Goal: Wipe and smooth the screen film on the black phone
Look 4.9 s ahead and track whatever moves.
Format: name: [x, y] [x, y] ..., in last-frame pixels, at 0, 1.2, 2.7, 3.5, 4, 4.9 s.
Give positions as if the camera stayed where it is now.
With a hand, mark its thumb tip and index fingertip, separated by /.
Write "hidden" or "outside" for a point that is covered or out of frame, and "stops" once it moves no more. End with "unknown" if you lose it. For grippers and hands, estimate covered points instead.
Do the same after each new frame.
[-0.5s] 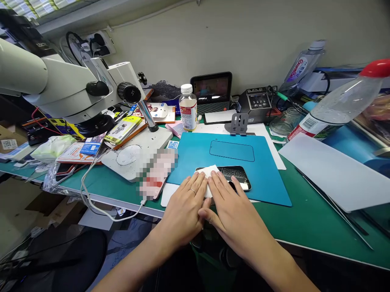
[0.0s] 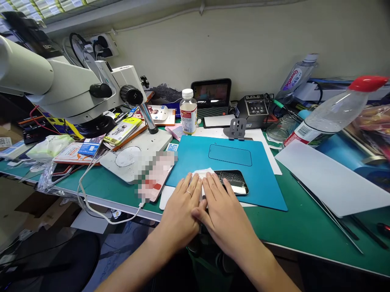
white cleaning wipe: [204, 178] [201, 174] [229, 182] [228, 178] [211, 179] [199, 175]
left hand: [203, 200]/[203, 179] [200, 197]/[203, 176] [230, 207]/[232, 182] [234, 204]/[231, 180] [211, 203]/[215, 181] [199, 200]/[202, 178]
right hand: [191, 207]/[200, 177] [188, 202]/[200, 174] [218, 212]/[226, 181] [220, 207]/[226, 180] [198, 207]/[208, 179] [185, 204]/[196, 177]

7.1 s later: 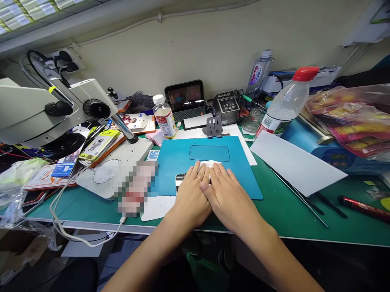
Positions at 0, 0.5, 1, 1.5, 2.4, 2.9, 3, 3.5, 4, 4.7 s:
white cleaning wipe: [208, 166] [177, 172] [177, 187] [209, 186] [210, 177] [204, 173] [202, 167] [200, 176] [191, 183] [179, 174]
left hand: [213, 188]/[213, 169] [176, 193]/[179, 172] [181, 224]/[185, 195] [218, 221]/[220, 192] [217, 203]/[215, 178] [212, 199]/[210, 176] [208, 192]/[206, 170] [206, 197]/[201, 176] [191, 204]/[191, 183] [180, 197]/[182, 176]
right hand: [200, 183]/[207, 167] [161, 194]/[176, 172] [162, 236]/[175, 194] [201, 227]/[209, 190] [202, 206]/[208, 179] [196, 204]/[203, 177] [194, 194]/[202, 171] [192, 206]/[199, 178] [181, 217]/[190, 183] [165, 207]/[177, 177]

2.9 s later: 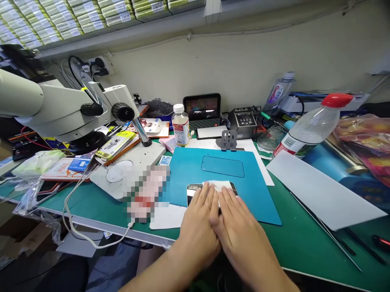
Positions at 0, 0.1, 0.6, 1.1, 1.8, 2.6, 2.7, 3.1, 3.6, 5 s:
white cleaning wipe: [218, 188] [216, 182] [214, 192] [203, 197] [192, 186] [192, 197] [192, 191] [195, 196] [212, 187] [203, 186]
left hand: [225, 218]/[223, 192] [222, 210]/[219, 186] [219, 215]/[214, 192] [203, 221]/[204, 197] [190, 211]/[194, 189] [192, 228]/[195, 203] [193, 218]/[195, 195] [192, 227]/[199, 200] [216, 216]/[215, 190] [203, 215]/[204, 190]
right hand: [209, 221]/[216, 192] [208, 210]/[215, 186] [205, 223]/[211, 192] [192, 234]/[202, 197] [177, 220]/[189, 189] [177, 246]/[188, 203] [179, 230]/[188, 195] [181, 240]/[190, 200] [205, 218]/[208, 192] [190, 214]/[200, 188]

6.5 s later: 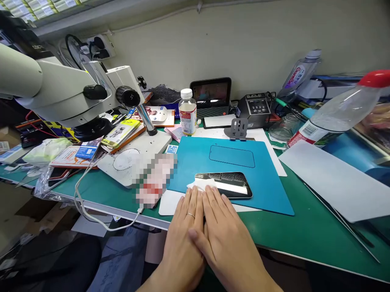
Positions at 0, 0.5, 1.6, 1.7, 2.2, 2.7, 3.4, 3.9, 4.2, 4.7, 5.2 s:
white cleaning wipe: [201, 186] [202, 187] [235, 178] [235, 177] [231, 177] [223, 178] [206, 171] [203, 175] [205, 181] [211, 185] [229, 184]
left hand: [204, 217]/[210, 189] [207, 221]/[211, 193] [247, 213]/[245, 184] [243, 207]/[242, 180] [236, 206]/[237, 180] [227, 205]/[227, 180] [208, 197]/[211, 175] [206, 202]/[210, 178] [204, 214]/[209, 186] [214, 223]/[223, 195] [237, 220]/[237, 191]
right hand: [188, 224]/[197, 188] [193, 232]/[200, 193] [231, 207]/[234, 182] [230, 202]/[233, 180] [222, 203]/[228, 178] [212, 205]/[220, 178] [195, 194]/[203, 172] [192, 199]/[201, 175] [190, 214]/[200, 183] [203, 228]/[209, 192] [222, 223]/[227, 190]

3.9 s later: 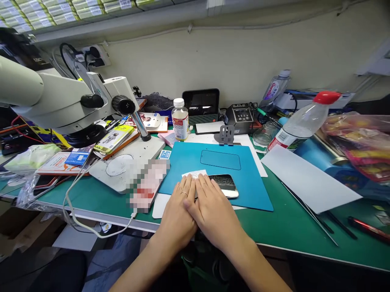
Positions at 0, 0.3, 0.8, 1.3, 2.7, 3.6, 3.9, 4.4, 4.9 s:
white cleaning wipe: [195, 177] [196, 183] [202, 187] [218, 185] [208, 176] [222, 173] [225, 188] [193, 180] [223, 187]
left hand: [198, 202]/[201, 180] [196, 214]/[200, 187] [205, 222]/[212, 195] [225, 218]/[226, 191] [210, 199]/[210, 178] [232, 197]/[227, 174] [236, 224]/[232, 194] [194, 210]/[199, 186] [228, 222]/[232, 195]
right hand: [185, 200]/[193, 178] [183, 214]/[192, 185] [195, 227]/[200, 193] [212, 221]/[217, 190] [198, 196]/[204, 175] [219, 191]/[221, 173] [219, 223]/[224, 192] [177, 207]/[189, 181] [213, 223]/[219, 191]

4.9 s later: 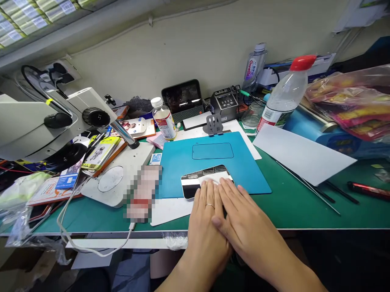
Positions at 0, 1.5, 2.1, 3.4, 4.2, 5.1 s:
white cleaning wipe: [215, 179] [215, 167] [186, 181] [199, 186] [179, 183] [205, 168]
left hand: [226, 214]/[225, 185] [230, 189]/[224, 166] [193, 213]/[190, 185] [206, 221]/[207, 191] [178, 218]/[183, 188] [208, 188]/[205, 168]
right hand: [210, 219]/[212, 185] [215, 182]/[217, 166] [177, 224]/[183, 187] [195, 233]/[198, 194] [163, 220]/[177, 184] [196, 190]/[204, 167]

